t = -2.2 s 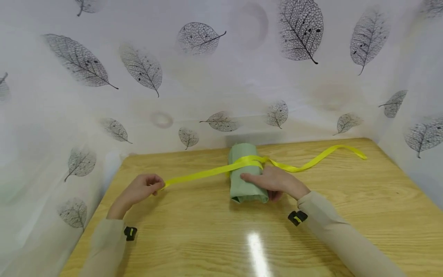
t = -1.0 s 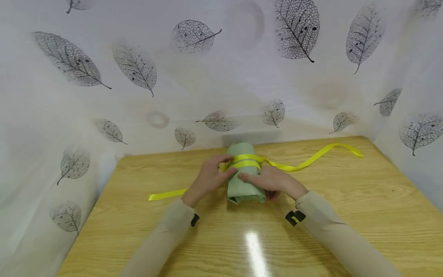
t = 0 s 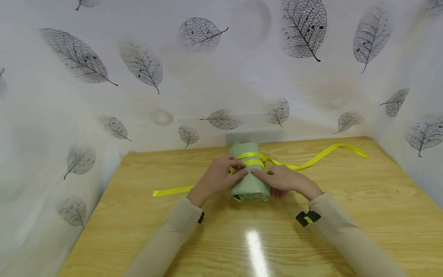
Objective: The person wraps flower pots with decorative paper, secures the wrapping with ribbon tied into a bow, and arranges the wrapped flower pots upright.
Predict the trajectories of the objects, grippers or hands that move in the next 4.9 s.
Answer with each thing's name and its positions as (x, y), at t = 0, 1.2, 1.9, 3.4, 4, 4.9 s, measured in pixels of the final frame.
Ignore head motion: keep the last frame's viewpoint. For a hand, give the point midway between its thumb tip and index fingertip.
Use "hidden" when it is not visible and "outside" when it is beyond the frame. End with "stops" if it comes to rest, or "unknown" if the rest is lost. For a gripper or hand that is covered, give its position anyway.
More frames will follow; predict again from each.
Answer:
yellow ribbon: (252, 158) (253, 165) (252, 166) stops
right hand: (261, 181) (265, 177) (261, 170) (261, 173) (261, 169) (260, 167)

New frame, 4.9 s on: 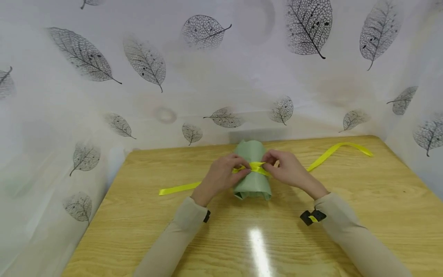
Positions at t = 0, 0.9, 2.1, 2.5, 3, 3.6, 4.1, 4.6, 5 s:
left hand: (249, 171) (250, 171) (250, 172) (250, 171) (250, 171) (245, 173) (239, 176) (234, 173) (227, 173)
right hand: (262, 165) (263, 168) (263, 165) (265, 165) (265, 163) (275, 154) (290, 169) (308, 169) (322, 165)

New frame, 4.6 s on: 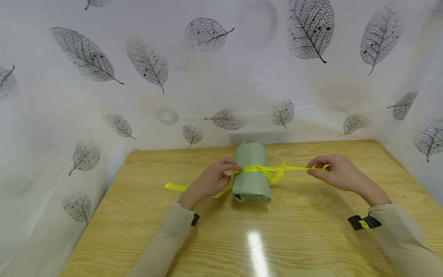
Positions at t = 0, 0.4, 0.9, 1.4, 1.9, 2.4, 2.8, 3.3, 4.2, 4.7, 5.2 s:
left hand: (235, 175) (228, 175) (225, 178) (220, 180) (218, 180) (217, 179) (219, 178) (231, 180) (231, 169) (229, 165) (230, 165)
right hand: (309, 172) (323, 168) (333, 166) (342, 168) (347, 180) (354, 182) (344, 177) (320, 174) (281, 181) (323, 187) (354, 206)

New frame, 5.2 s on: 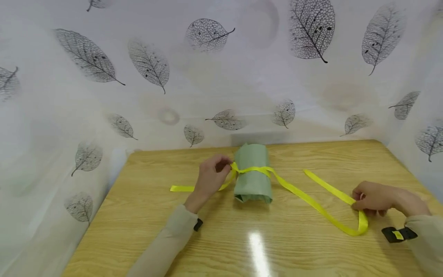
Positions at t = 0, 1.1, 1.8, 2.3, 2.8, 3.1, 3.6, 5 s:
yellow ribbon: (258, 169) (255, 169) (255, 169) (256, 169) (254, 169) (252, 169) (235, 171) (235, 169)
left hand: (231, 165) (233, 168) (232, 168) (231, 169) (231, 173) (232, 170) (230, 167) (224, 199)
right hand: (356, 206) (278, 139) (256, 119) (245, 116) (254, 140) (253, 159) (235, 173) (237, 170)

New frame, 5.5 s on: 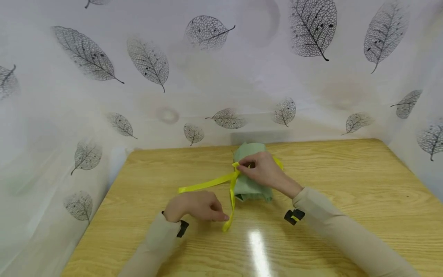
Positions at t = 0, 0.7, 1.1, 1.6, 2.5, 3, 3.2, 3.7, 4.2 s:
yellow ribbon: (235, 172) (235, 171) (249, 167) stops
left hand: (223, 219) (235, 165) (233, 166) (232, 168) (231, 169) (230, 170) (229, 170) stops
right hand: (237, 168) (237, 167) (232, 196) (235, 218) (240, 207) (286, 189) (302, 187) (334, 190) (352, 184)

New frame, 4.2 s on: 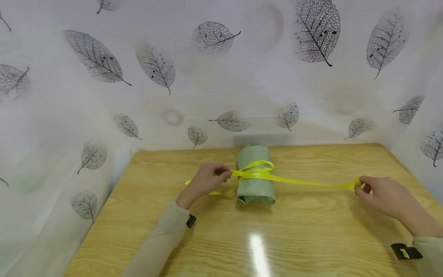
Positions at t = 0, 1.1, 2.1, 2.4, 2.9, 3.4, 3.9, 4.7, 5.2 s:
left hand: (231, 175) (240, 168) (239, 168) (241, 168) (242, 168) (241, 168) (242, 168) (243, 168) (245, 171)
right hand: (355, 188) (257, 180) (281, 176) (269, 177) (257, 188) (270, 175) (267, 171) (259, 167) (259, 167)

